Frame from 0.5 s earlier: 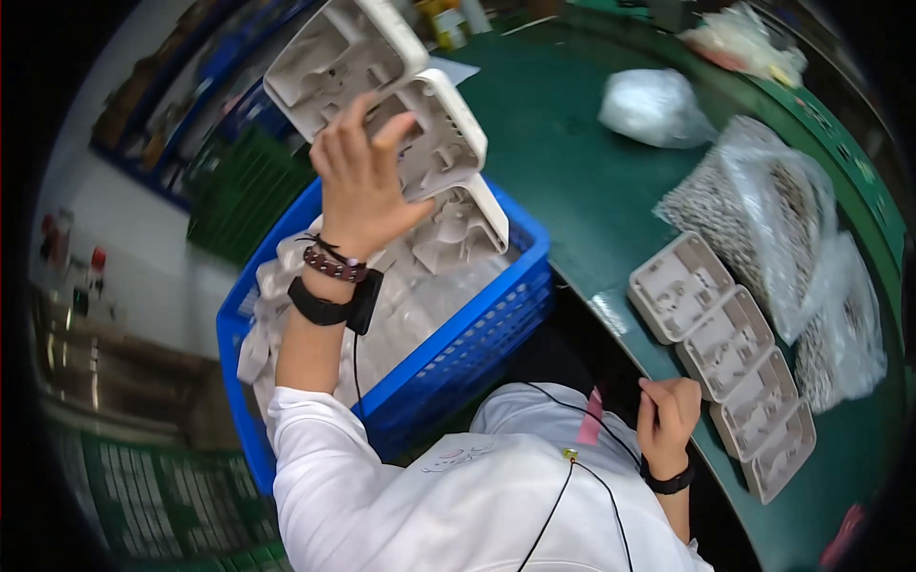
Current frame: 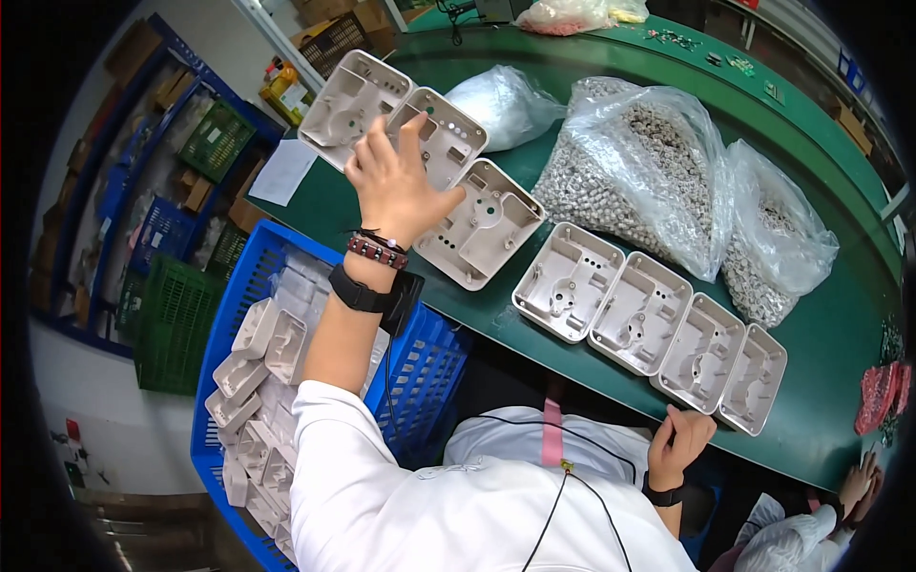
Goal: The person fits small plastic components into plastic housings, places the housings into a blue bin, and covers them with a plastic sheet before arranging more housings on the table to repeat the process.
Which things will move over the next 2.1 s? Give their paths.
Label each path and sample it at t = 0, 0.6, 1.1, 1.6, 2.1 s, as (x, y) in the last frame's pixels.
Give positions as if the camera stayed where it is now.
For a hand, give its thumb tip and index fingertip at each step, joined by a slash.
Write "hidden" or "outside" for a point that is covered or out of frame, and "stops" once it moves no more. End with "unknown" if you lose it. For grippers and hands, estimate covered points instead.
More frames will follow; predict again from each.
bunch of three beige plastic housings: (426, 150) (434, 214) (429, 218) (432, 215) (448, 205)
left hand: (448, 181)/(420, 116) (442, 219)/(419, 166) (455, 202)/(481, 162) (478, 202)/(498, 201) (432, 215)/(419, 232)
right hand: (669, 417)/(669, 410) (657, 409)/(657, 398) (651, 415)/(649, 403) stops

